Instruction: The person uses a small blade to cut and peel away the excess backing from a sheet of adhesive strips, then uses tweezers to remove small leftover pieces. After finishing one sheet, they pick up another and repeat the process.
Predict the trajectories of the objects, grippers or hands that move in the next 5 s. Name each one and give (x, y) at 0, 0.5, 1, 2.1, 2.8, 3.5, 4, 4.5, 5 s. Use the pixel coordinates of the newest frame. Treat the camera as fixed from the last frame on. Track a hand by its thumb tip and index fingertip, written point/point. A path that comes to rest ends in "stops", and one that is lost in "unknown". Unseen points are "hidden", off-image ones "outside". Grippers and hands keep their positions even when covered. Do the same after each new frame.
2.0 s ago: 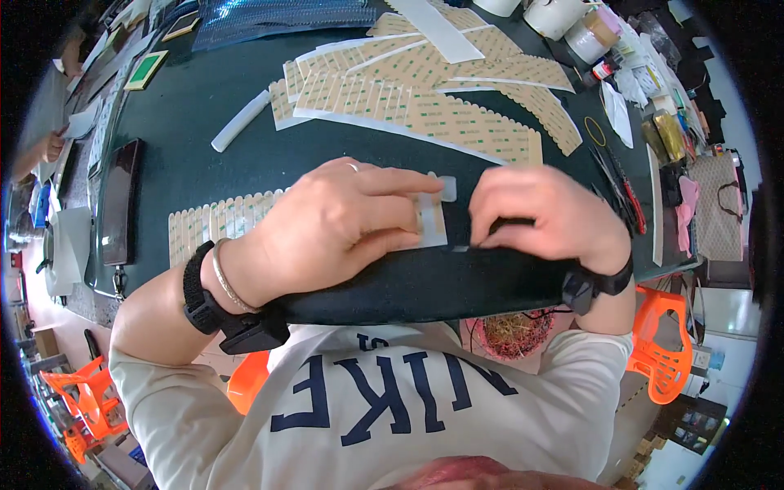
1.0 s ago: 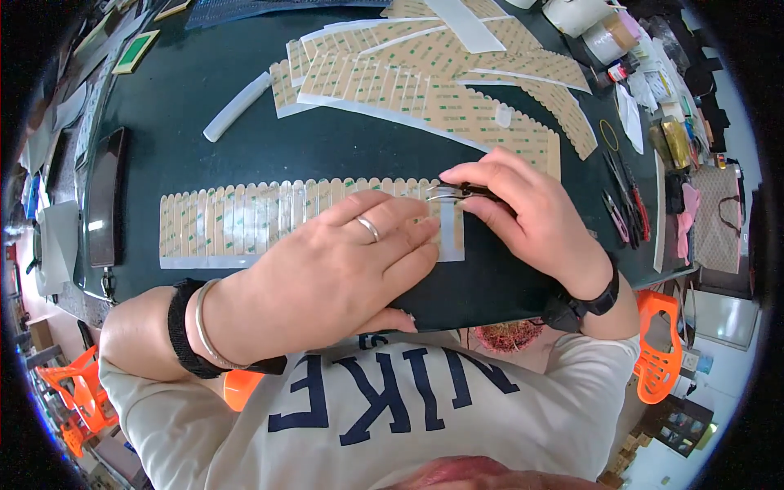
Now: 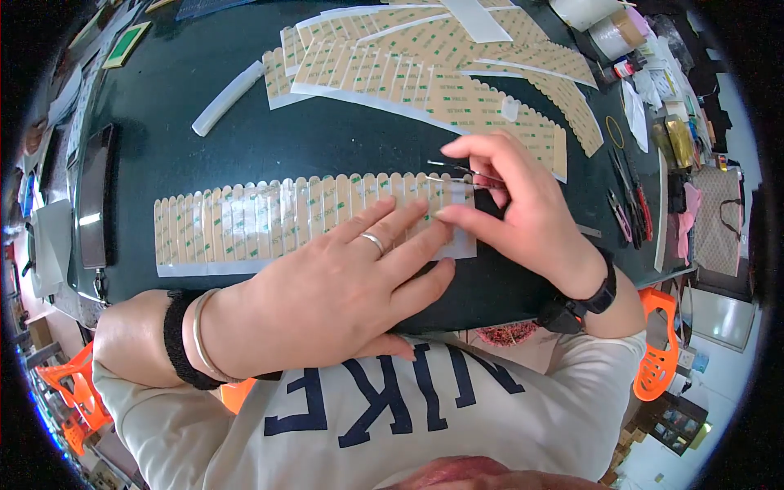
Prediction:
black curved tweezers: (473, 173) (487, 160) (470, 181) (463, 186) (458, 188) (466, 214) (465, 219) (452, 206) (473, 197)
left hand: (398, 354)/(441, 261) (394, 353)/(435, 255) (394, 357)/(439, 260) (391, 357)/(424, 258) (390, 359)/(425, 260) (380, 366)/(422, 267) (378, 368)/(419, 264) (378, 368)/(416, 264) (385, 365)/(420, 264)
right hand: (453, 196)/(451, 153) (471, 173)/(466, 141) (465, 191)/(454, 172) (466, 192)/(456, 178) (466, 193)/(455, 179) (467, 222)/(453, 208) (466, 228)/(451, 213) (468, 210)/(454, 198) (469, 202)/(454, 190)

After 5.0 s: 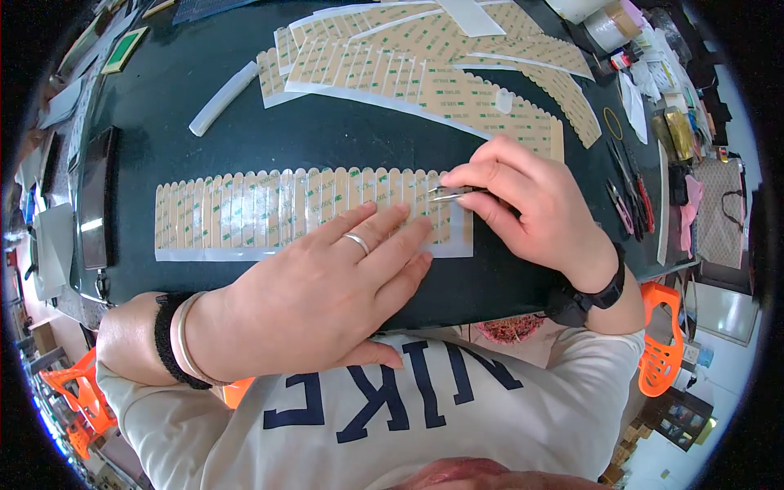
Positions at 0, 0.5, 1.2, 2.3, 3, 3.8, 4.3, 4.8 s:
black curved tweezers: (469, 190) (450, 166) (480, 146) (464, 211) (472, 165) (462, 174) (458, 192) (446, 196)
right hand: (465, 196)/(450, 183) (464, 173)/(453, 160) (489, 149)/(482, 134) (471, 211)/(453, 198) (480, 167)/(467, 152) (468, 176)/(453, 162) (467, 185)/(451, 169) (463, 205)/(443, 192)

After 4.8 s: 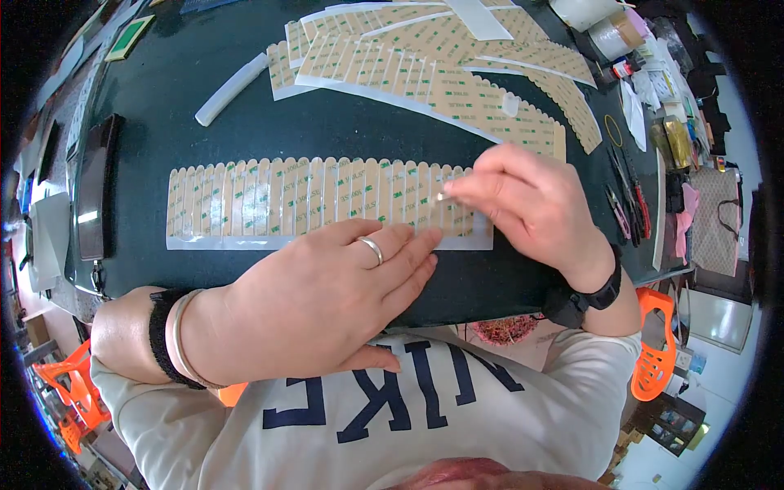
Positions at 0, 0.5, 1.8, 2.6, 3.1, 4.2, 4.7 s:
black curved tweezers: (451, 196) (453, 180) (493, 126) (468, 164) (453, 201) (463, 184) (454, 219)
right hand: (467, 205)/(448, 192) (464, 185)/(449, 172) (494, 144)/(484, 124) (483, 170)/(468, 154) (472, 199)/(455, 190) (477, 186)/(464, 168) (474, 217)/(458, 205)

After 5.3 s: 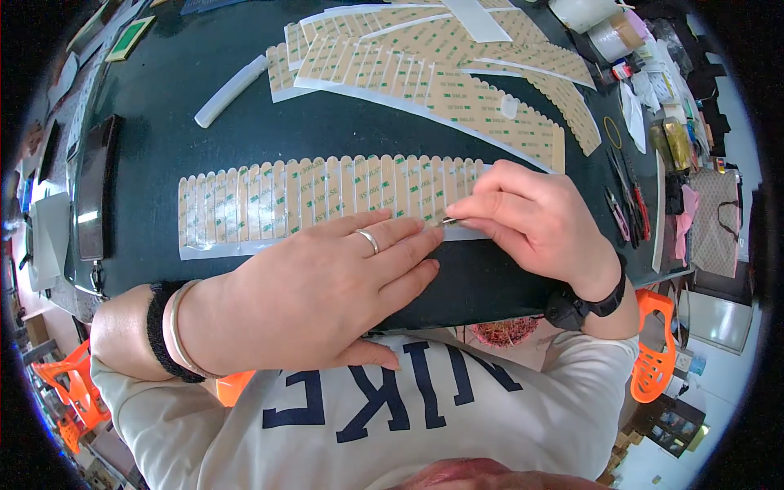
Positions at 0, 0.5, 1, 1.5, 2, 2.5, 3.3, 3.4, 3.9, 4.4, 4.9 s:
black curved tweezers: (456, 220) (454, 197) (457, 192) (466, 168) (467, 141) (455, 163) (469, 263) (441, 282) (491, 162) (483, 173) (473, 199)
right hand: (470, 219)/(454, 209) (469, 202)/(455, 189) (471, 190)/(458, 173) (480, 176)/(468, 161) (476, 157)/(468, 139) (470, 168)/(458, 154) (474, 240)/(467, 229) (458, 274)/(453, 265) (478, 193)/(472, 177) (474, 183)/(461, 166) (466, 208)/(452, 193)

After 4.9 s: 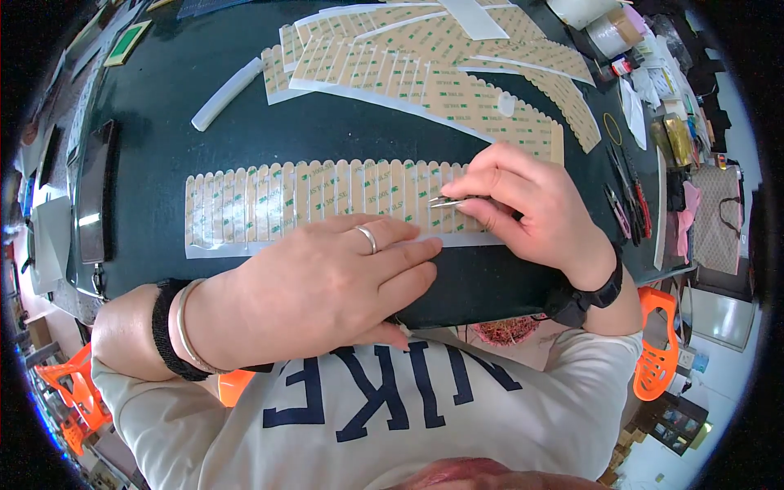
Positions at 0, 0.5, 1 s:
black curved tweezers: (470, 198) (482, 144) (467, 199)
right hand: (463, 207)/(449, 192) (483, 163)/(471, 145) (465, 208)/(449, 194)

